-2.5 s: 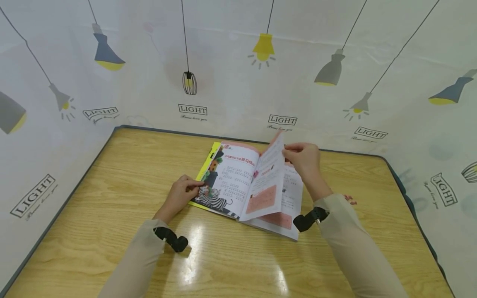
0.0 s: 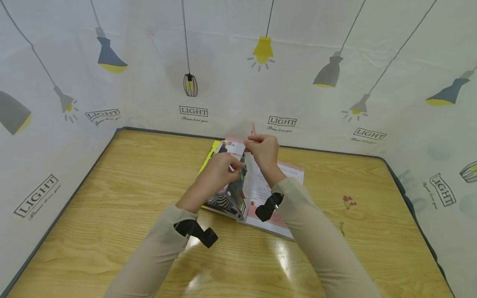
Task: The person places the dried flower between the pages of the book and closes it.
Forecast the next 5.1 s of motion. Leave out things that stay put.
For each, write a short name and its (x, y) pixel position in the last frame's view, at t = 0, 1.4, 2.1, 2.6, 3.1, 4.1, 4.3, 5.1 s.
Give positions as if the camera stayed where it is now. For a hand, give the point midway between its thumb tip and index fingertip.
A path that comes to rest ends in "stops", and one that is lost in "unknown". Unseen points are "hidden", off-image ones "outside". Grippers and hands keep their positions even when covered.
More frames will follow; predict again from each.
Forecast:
left hand: (242, 168) (211, 175) (210, 180) stops
right hand: (247, 140) (287, 157) (324, 175) (346, 192) (348, 201) stops

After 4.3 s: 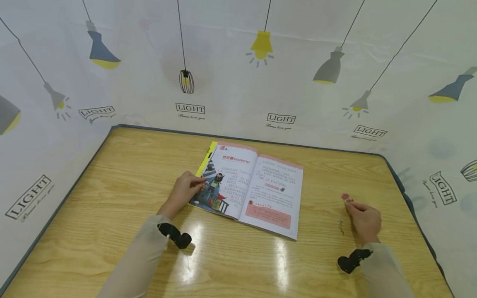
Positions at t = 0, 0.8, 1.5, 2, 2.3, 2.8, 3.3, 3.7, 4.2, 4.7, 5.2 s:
pink dried flower: (347, 199) (344, 198) (339, 193) (327, 186) (319, 184) (306, 181) (293, 177) (285, 173) (272, 171) (264, 171) (261, 172)
right hand: (343, 201) (346, 202) (341, 196) (329, 189) (320, 187) (308, 185) (296, 181) (288, 178) (276, 176) (268, 175) (264, 176)

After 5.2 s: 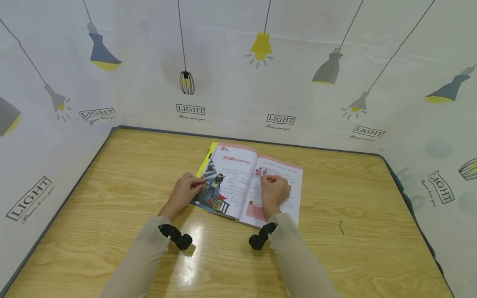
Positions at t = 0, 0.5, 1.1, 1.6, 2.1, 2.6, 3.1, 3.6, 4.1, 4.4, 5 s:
right hand: (264, 176) (262, 177) (266, 177) (278, 179) (293, 182) (297, 182) (298, 179) (299, 176) (300, 175) (300, 173) (298, 164)

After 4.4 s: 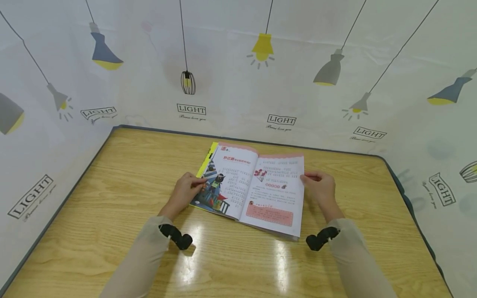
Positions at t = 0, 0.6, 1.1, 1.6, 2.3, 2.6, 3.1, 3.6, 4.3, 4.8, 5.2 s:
left hand: (208, 181) (208, 181) (208, 181) (208, 181) (212, 181) (216, 177) (238, 162) (249, 167) (238, 168) (227, 169) (220, 172)
right hand: (300, 174) (299, 165) (290, 156) (282, 149) (264, 142) (260, 141) (253, 140) (249, 140) (243, 140) (250, 146) (269, 154)

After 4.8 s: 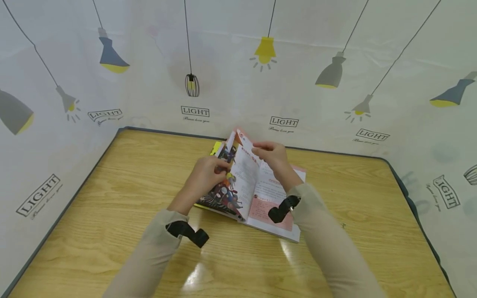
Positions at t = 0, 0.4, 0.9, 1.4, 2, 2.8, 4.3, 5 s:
pale dried flower with green stem: (344, 226) (344, 226) (344, 226) (344, 226) (344, 226) (344, 226) (347, 228) (333, 215)
left hand: (230, 170) (223, 173) (217, 179) (215, 183) stops
right hand: (253, 147) (271, 155) (299, 165) (318, 181) (337, 201) (343, 227) (343, 228) (329, 212)

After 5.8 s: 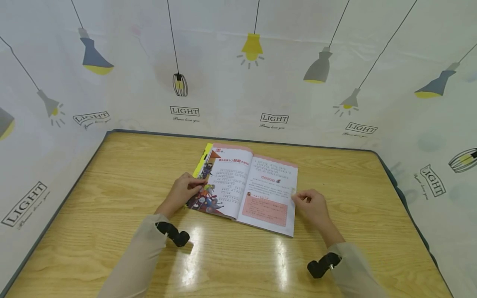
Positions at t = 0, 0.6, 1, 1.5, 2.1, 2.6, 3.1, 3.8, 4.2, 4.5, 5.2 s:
pale dried flower with green stem: (293, 194) (275, 186) (264, 180) (254, 179) (251, 179) stops
left hand: (207, 182) (206, 182) (207, 182) (207, 182) (206, 181) (206, 181) (206, 182) (210, 184) (203, 185) (199, 185) (199, 189)
right hand: (292, 195) (275, 188) (263, 182) (254, 180) (251, 180) (250, 179) (258, 177) (287, 175) stops

